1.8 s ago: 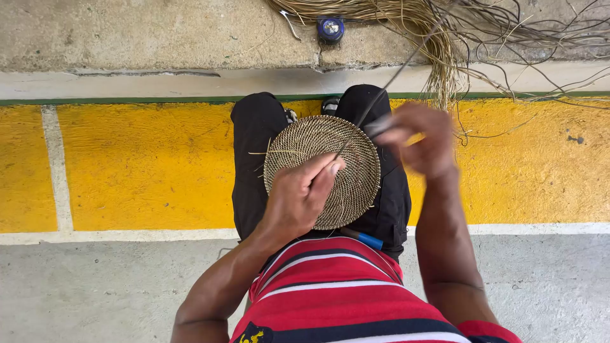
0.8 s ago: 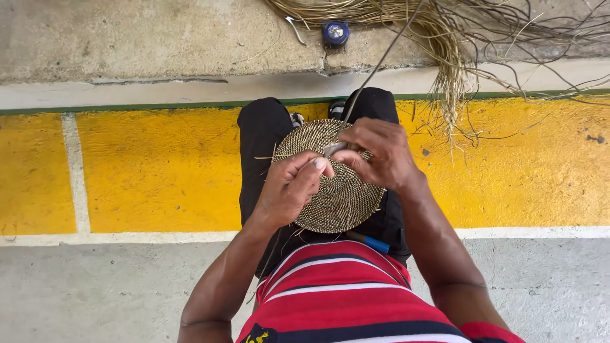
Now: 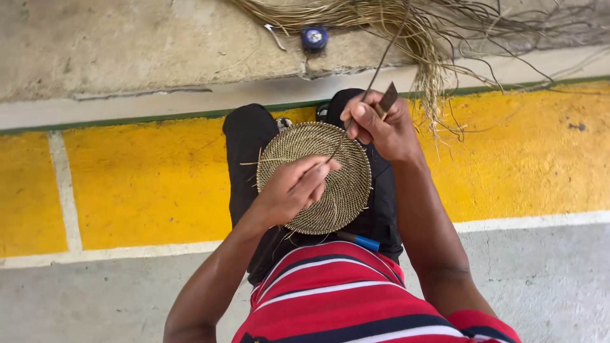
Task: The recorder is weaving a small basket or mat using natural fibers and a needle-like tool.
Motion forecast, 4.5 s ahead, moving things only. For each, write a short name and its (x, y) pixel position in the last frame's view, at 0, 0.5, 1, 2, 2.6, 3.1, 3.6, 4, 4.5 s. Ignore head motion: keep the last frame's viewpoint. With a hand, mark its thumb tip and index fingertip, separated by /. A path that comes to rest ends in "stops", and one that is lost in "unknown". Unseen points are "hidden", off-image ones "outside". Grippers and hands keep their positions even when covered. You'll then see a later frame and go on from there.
small knife with wooden handle: (382, 107) (347, 142) (369, 143) (349, 141) (358, 138) (361, 135) (368, 108) (347, 146) (427, 95)
long dark fiber strand: (339, 145) (340, 137) (344, 154) (334, 140) (336, 146) (318, 151) (325, 151) (334, 151) (350, 151)
left hand: (324, 168)/(339, 167) (330, 157)/(337, 163) (335, 168)/(342, 177) (325, 165)/(325, 150) (330, 168)/(329, 150) (312, 172)/(314, 156) (318, 171)/(325, 160) (325, 168)/(335, 171) (326, 187)/(334, 183)
right hand: (358, 105)/(350, 117) (337, 152)/(352, 134) (354, 161)/(372, 136) (338, 155)/(351, 135) (344, 151)/(363, 131) (358, 147)/(368, 131) (371, 110)/(374, 107) (337, 158)/(347, 139) (418, 108)/(403, 90)

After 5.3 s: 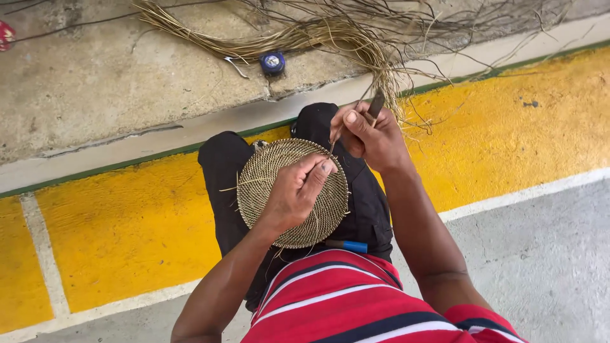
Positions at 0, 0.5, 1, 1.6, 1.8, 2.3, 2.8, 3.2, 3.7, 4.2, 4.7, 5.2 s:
small knife with wooden handle: (373, 112) (375, 117) (370, 125) (368, 125) (378, 121) (384, 112) (388, 104) (402, 88) (388, 80) (316, 154) (312, 151) (309, 147)
long dark fiber strand: (332, 150) (334, 157) (330, 162) (319, 163) (324, 163) (328, 159) (327, 153) (326, 150) (318, 150) (306, 149) (273, 168) (289, 149)
left hand: (328, 164)/(334, 170) (321, 175)/(329, 194) (314, 179)/(320, 198) (301, 175)/(310, 195) (303, 174)/(313, 196) (311, 179)/(320, 198) (314, 180)/(318, 182) (306, 185)/(312, 189) (307, 181)/(314, 177) (304, 175)/(304, 175) (263, 199)/(266, 180) (286, 173)/(278, 155)
right hand: (349, 115)/(340, 124) (365, 119)/(345, 118) (355, 134)/(340, 121) (349, 129)/(333, 116) (358, 126)/(349, 121) (361, 115)/(353, 109) (358, 100)/(347, 95) (371, 83)/(362, 75) (363, 74)/(358, 58) (307, 168)/(317, 146) (471, 71)/(468, 72) (297, 160)/(310, 144)

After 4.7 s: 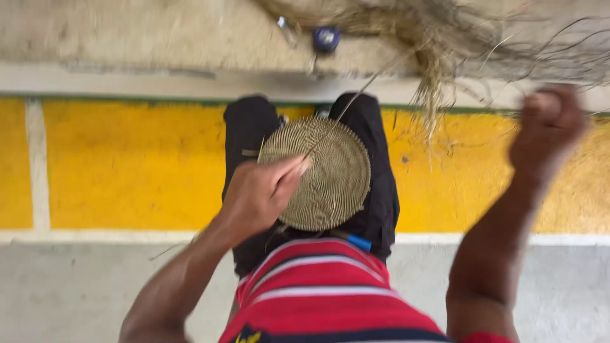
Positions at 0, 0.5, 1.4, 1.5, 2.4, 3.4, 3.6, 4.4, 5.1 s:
small knife with wooden handle: (359, 136) (356, 132) (435, 89) (451, 82) (395, 146) (390, 139) (391, 133) (349, 134) (365, 127)
long dark fiber strand: (317, 144) (339, 129) (345, 140) (343, 143) (348, 169) (343, 164) (354, 151) (335, 141) (342, 141)
left hand: (301, 173)/(305, 155) (328, 152)/(326, 132) (315, 173)/(321, 166) (307, 185)/(312, 179) (333, 195)/(339, 175) (326, 177)/(335, 173) (340, 163)/(352, 169) (332, 156)/(329, 137) (337, 162)/(333, 137)
right hand: (535, 97)/(531, 97) (340, 142)/(358, 129) (410, 75)/(397, 83) (431, 65)/(415, 74) (368, 147)/(359, 146) (369, 139)/(357, 136) (370, 131)/(361, 137) (346, 141)/(353, 123) (362, 130)/(374, 110)

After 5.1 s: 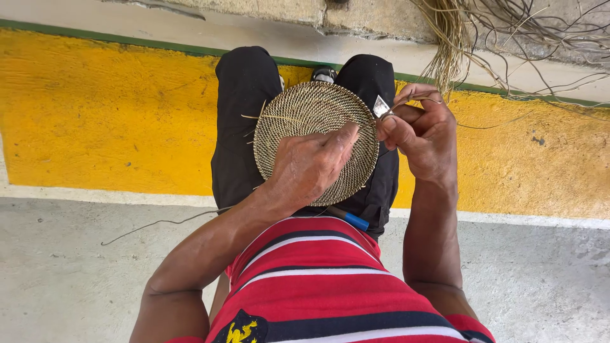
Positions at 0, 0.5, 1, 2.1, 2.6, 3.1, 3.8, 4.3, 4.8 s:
small knife with wooden handle: (386, 113) (465, 133) (355, 116) hidden outside stops
long dark fiber strand: (361, 126) (342, 123) (330, 131) (269, 119) (318, 107) (327, 113) (337, 112) (340, 110) (343, 112)
left hand: (353, 149)/(354, 121) (334, 139)/(334, 121) (322, 151)/(322, 128) (264, 131)/(271, 122) (317, 120)/(313, 112) (322, 125)/(314, 129) (327, 124)/(325, 118) (330, 127)/(328, 120) (334, 121)/(324, 120)
right hand: (386, 117)/(401, 95) (511, 87)/(508, 74) (359, 126)/(360, 114) outside (346, 93)/(333, 98) (358, 101)/(344, 106) (370, 80)/(357, 77) (367, 84)/(355, 74) (375, 93)/(366, 86)

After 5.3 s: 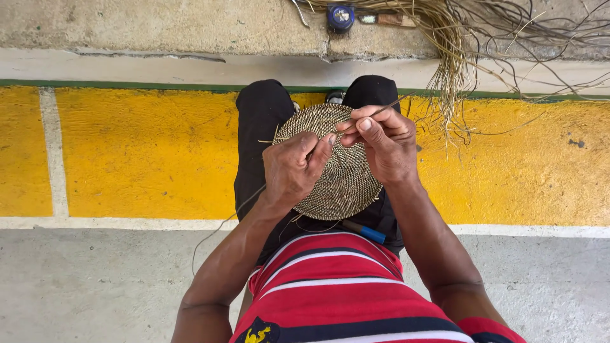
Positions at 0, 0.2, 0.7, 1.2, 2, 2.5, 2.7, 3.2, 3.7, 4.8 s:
long dark fiber strand: (339, 132) (336, 123) (332, 127) (327, 133) (331, 141) (332, 139) (336, 142) (341, 140) (353, 130) (322, 138)
left hand: (332, 138)/(317, 154) (321, 143)/(316, 141) (326, 146)/(324, 146) (327, 145)/(323, 147) (326, 153)/(322, 154) (321, 155)/(323, 164) (318, 156)/(323, 172) (319, 157)/(322, 173) (305, 169)/(313, 179) (319, 150)/(319, 149)
right hand: (366, 122)/(358, 117) (416, 79)/(407, 73) (368, 96)/(348, 94) (341, 110)/(330, 105) (346, 119)/(331, 113) (363, 109)/(346, 98) (374, 108)/(359, 100) (388, 100)/(376, 85) (479, 34)/(471, 19) (333, 117)/(321, 113)

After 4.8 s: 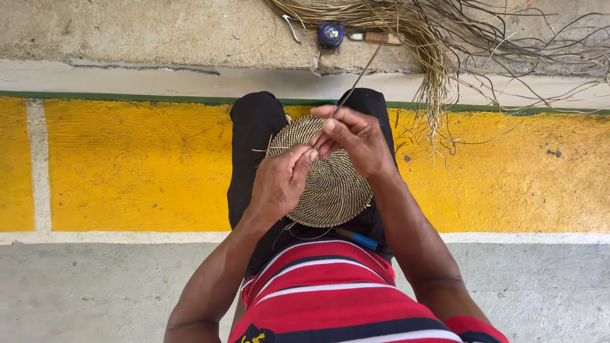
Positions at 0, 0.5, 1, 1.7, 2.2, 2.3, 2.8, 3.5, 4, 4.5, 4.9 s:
long dark fiber strand: (317, 142) (322, 142) (319, 144) (333, 143) (332, 146) (333, 145) (327, 138) (334, 150) (324, 141) (326, 143) (331, 144)
left hand: (314, 153)/(314, 153) (313, 161)/(311, 161) (308, 159)/(306, 158) (311, 162)/(310, 168) (309, 166)/(310, 173) (309, 167)/(310, 172) (321, 158)/(319, 155) (322, 165)/(323, 157) (317, 156)/(315, 142) (318, 158)/(318, 146) (316, 162)/(320, 160)
right hand: (328, 122)/(316, 118) (352, 105)/(340, 104) (355, 108)/(347, 113) (378, 100)/(365, 91) (386, 93)/(371, 85) (387, 93)/(374, 87) (355, 108)/(339, 105) (362, 108)/(346, 108) (340, 120)/(327, 113) (342, 120)/(331, 114) (358, 114)/(344, 112)

